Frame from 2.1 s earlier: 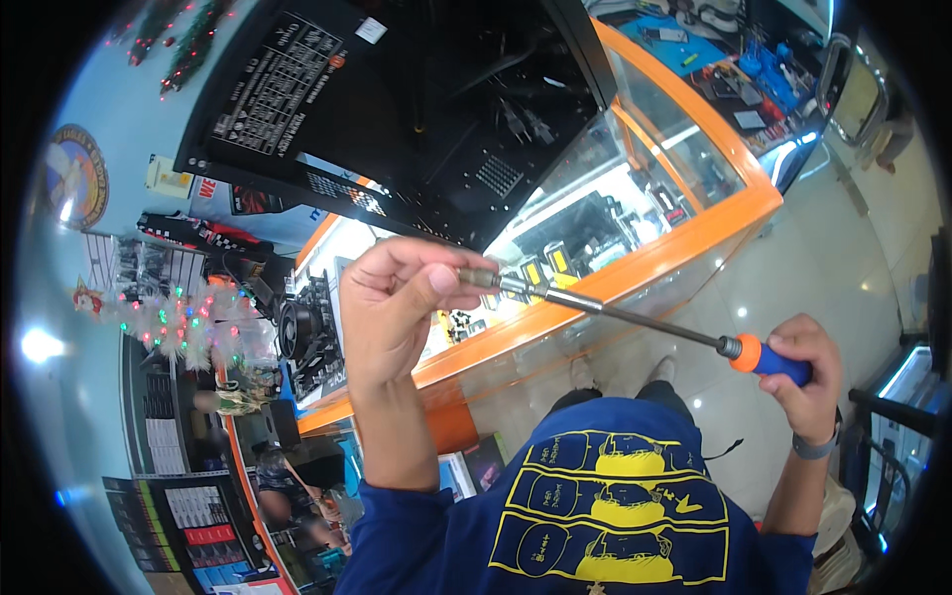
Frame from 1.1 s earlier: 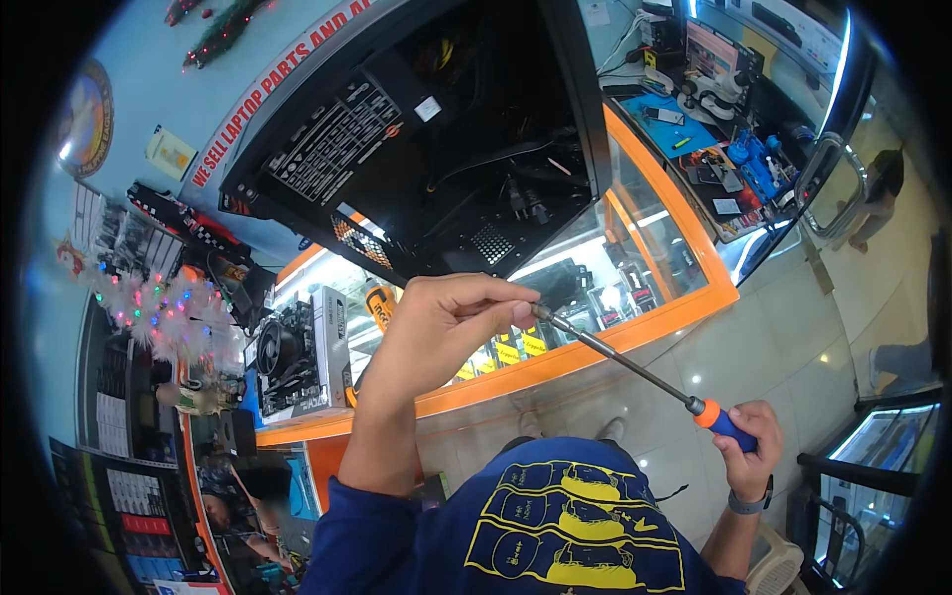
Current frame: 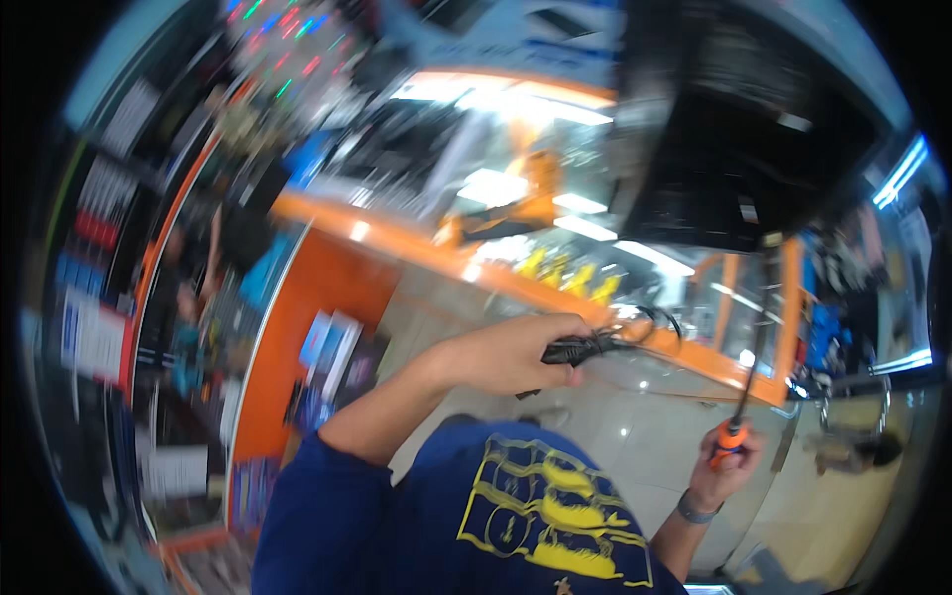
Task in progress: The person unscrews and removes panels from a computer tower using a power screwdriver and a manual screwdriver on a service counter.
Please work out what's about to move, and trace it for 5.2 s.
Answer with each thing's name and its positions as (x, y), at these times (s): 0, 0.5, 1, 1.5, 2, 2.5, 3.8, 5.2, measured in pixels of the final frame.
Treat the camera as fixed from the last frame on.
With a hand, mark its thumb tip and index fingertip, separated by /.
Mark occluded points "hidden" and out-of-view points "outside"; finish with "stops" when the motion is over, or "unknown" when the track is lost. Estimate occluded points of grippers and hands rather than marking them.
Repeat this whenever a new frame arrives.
long screwdriver with blue and orange handle: (741, 405) (418, 341) (299, 381) (479, 472) (751, 392) (772, 302) (769, 293) (779, 287)
bundled black power cord: (592, 345) (342, 463) (290, 466) hidden hidden hidden hidden hidden
left hand: (569, 367)/(578, 334) (337, 458)/(342, 460) (318, 472)/(337, 482) (372, 428)/(377, 429) unknown
right hand: (732, 466)/(740, 435) (430, 427)/(449, 379) (303, 458)/(327, 425) (468, 563)/(500, 528) (734, 467)/(747, 451) (766, 355)/(774, 352) (762, 347)/(772, 346) (798, 336)/(778, 346)

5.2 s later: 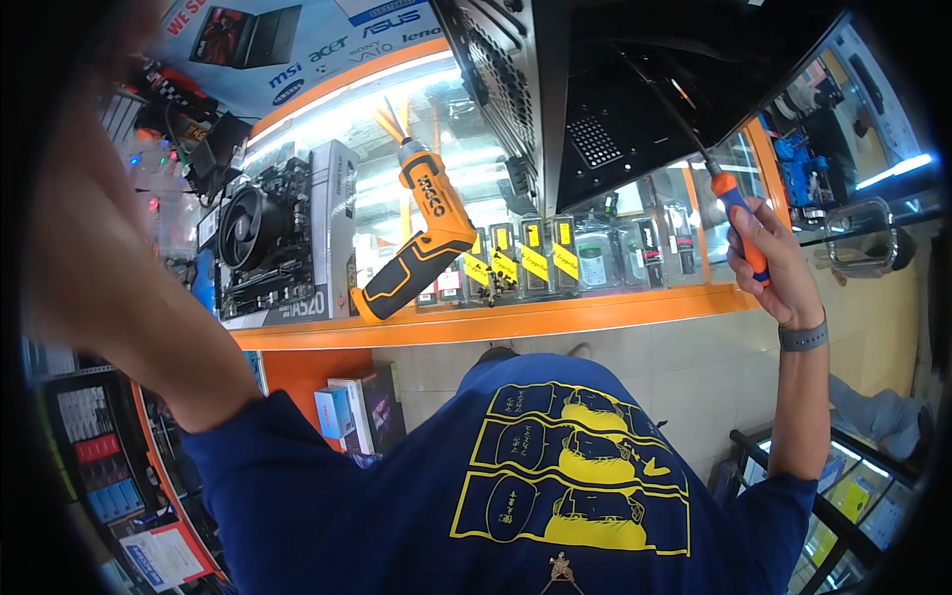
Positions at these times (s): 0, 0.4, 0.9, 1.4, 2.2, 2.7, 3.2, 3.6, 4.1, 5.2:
long screwdriver with blue and orange handle: (704, 153) (702, 158) (707, 167) (739, 184) (780, 308) (680, 338) (623, 376) (673, 348) (689, 184) (683, 168)
right hand: (751, 201)/(733, 216) (751, 201)/(724, 220) (750, 199)/(718, 207) (762, 205)/(750, 202) (780, 321)/(776, 302) (719, 392)/(720, 347) (671, 420)/(692, 376) (702, 408)/(721, 376) (719, 241)/(718, 236) (708, 228)/(725, 222)

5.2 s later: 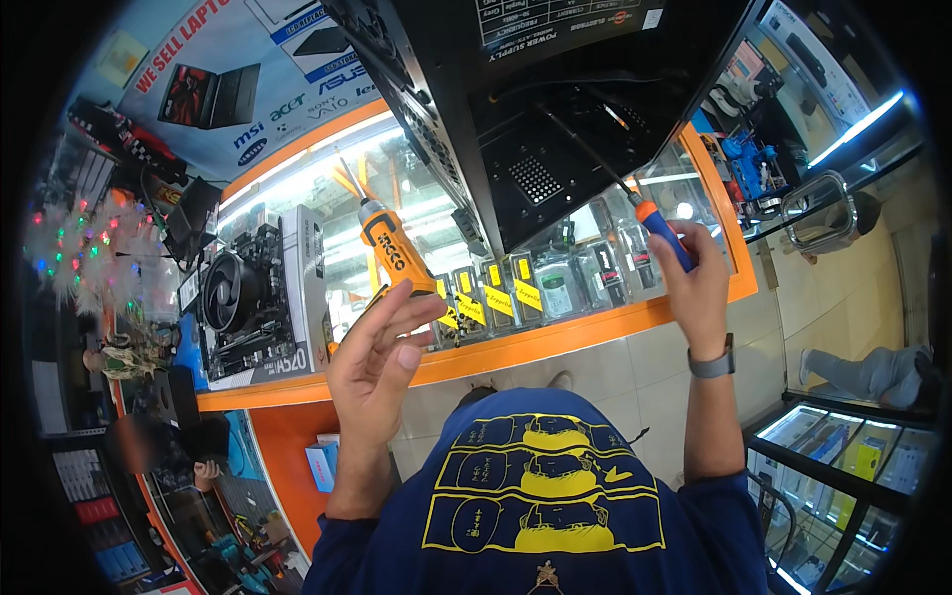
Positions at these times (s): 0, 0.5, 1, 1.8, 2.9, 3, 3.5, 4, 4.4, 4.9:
long screwdriver with blue and orange handle: (625, 189) (626, 183) (633, 183) (633, 181) (628, 182) (628, 183) (661, 321) (623, 381) (623, 379) (626, 339)
left hand: (408, 341)/(401, 281) (408, 347)/(403, 312) (425, 358)/(419, 329) (450, 338)/(447, 327) (424, 334)/(418, 319) (421, 333)/(416, 319) (421, 310)/(418, 298) (442, 328)/(438, 317) (441, 333)/(442, 320) (433, 211)/(369, 160)
right hand: (656, 240)/(672, 231) (673, 215)/(663, 232) (679, 202)/(670, 231) (676, 206)/(666, 223) (668, 212)/(662, 224) (671, 211)/(661, 228) (700, 357)/(699, 331) (684, 413)/(688, 376) (680, 415)/(686, 377) (664, 401)/(676, 369)

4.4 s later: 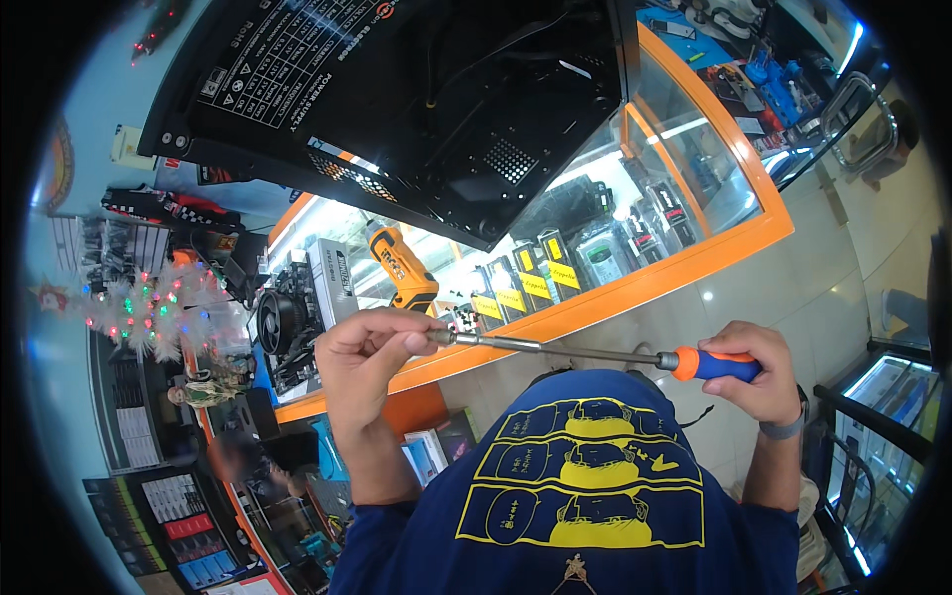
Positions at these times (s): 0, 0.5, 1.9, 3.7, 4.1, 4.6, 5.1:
long screwdriver with blue and orange handle: (632, 357) (633, 312) (571, 313) (573, 324) stops
left hand: (408, 335)/(411, 323) (383, 231)/(329, 203) (402, 268)/(398, 253) (450, 354)/(443, 340) (455, 352)/(441, 340) (407, 351)/(394, 332) (416, 353)/(399, 330)
right hand: (703, 395)/(708, 349) (685, 379)/(696, 340) (625, 366)/(633, 333) (631, 351)/(633, 364) (626, 347)/(625, 369) (627, 351)/(615, 358) (622, 356)/(625, 365)

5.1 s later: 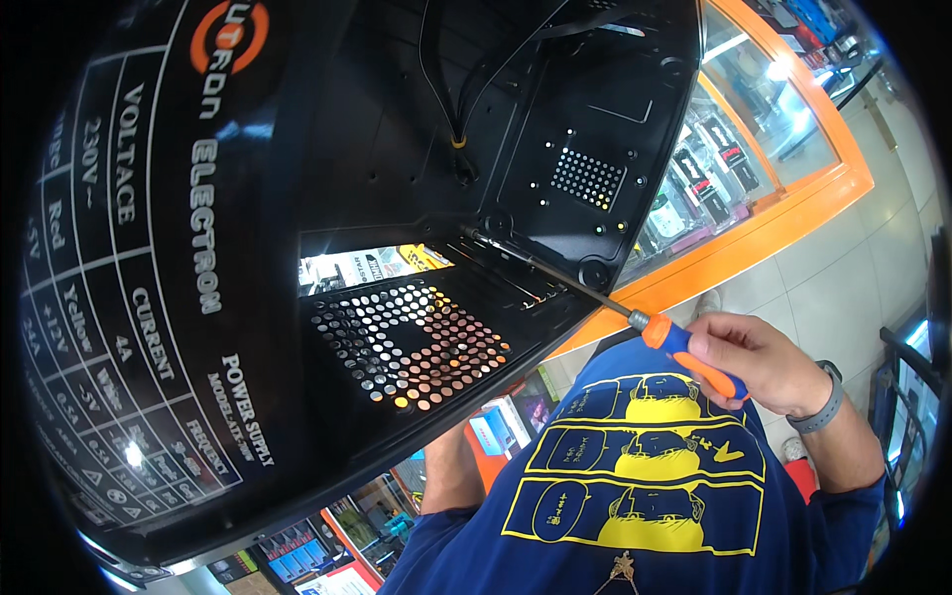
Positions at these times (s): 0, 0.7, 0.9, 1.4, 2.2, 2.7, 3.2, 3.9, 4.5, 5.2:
long screwdriver with blue and orange handle: (625, 312) (624, 313) (623, 313) (672, 301) (677, 409) (681, 423) (646, 335) (633, 325) (641, 330) (653, 322)
left hand: (466, 350)/(444, 330) (462, 349)/(443, 332) (463, 348)/(444, 333) (435, 348)/(410, 331) (443, 449)/(444, 423) (463, 476)/(401, 405) (398, 274)/(403, 252) (401, 264)/(410, 240) (402, 283)/(407, 256) (427, 273)/(429, 238)
right hand: (690, 356)/(693, 359) (683, 360)/(681, 348) (686, 356)/(680, 356) (734, 366)/(733, 319) (764, 424)/(767, 379) (763, 433)/(782, 391) (729, 407)/(735, 355) (713, 391)/(720, 339) (716, 384)/(725, 352) (699, 360)/(701, 345)

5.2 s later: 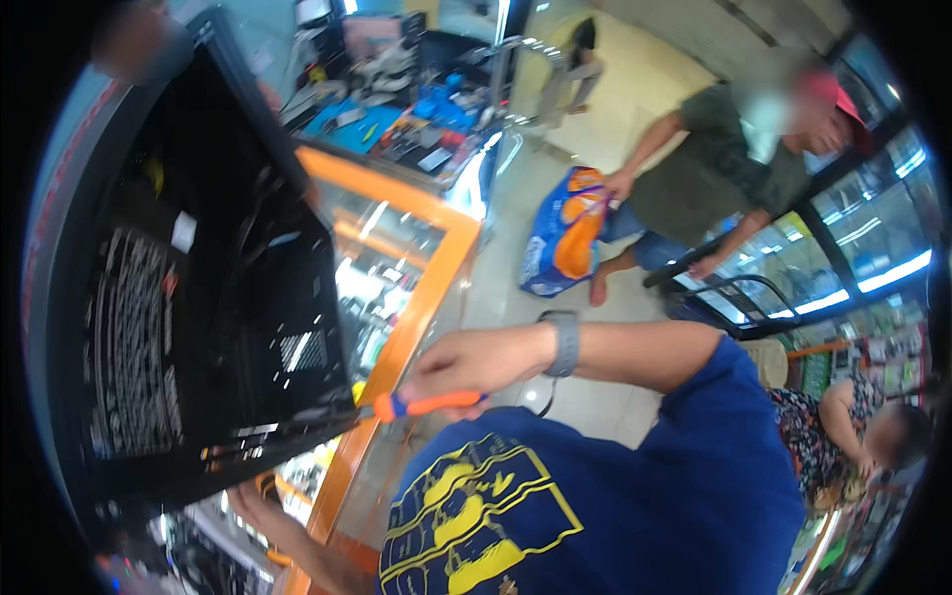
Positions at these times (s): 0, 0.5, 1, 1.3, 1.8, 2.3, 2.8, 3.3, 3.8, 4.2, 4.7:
long screwdriver with blue and orange handle: (372, 411) (412, 377) (412, 378) (413, 374) (408, 380) (407, 377) (405, 380) (407, 369) (518, 239) (470, 382) (449, 388)
left hand: (236, 475)/(226, 450) (250, 476)/(231, 438) (304, 509)/(285, 498) (328, 484)/(308, 477) (320, 475)/(308, 470) (318, 467)/(309, 467) (323, 473)/(303, 463) (318, 463)/(310, 460) (314, 468)/(306, 463) (269, 528)/(254, 508) (277, 547)/(271, 526)
right hand: (408, 407)/(422, 406) (434, 362)/(444, 379) (432, 368)/(447, 379) (435, 371)/(446, 374) (428, 372)/(439, 380) (433, 378)/(439, 378) (430, 382)/(436, 381) (439, 377)/(439, 369) (574, 288)/(547, 276) (548, 398)/(527, 375) (514, 406)/(496, 373)

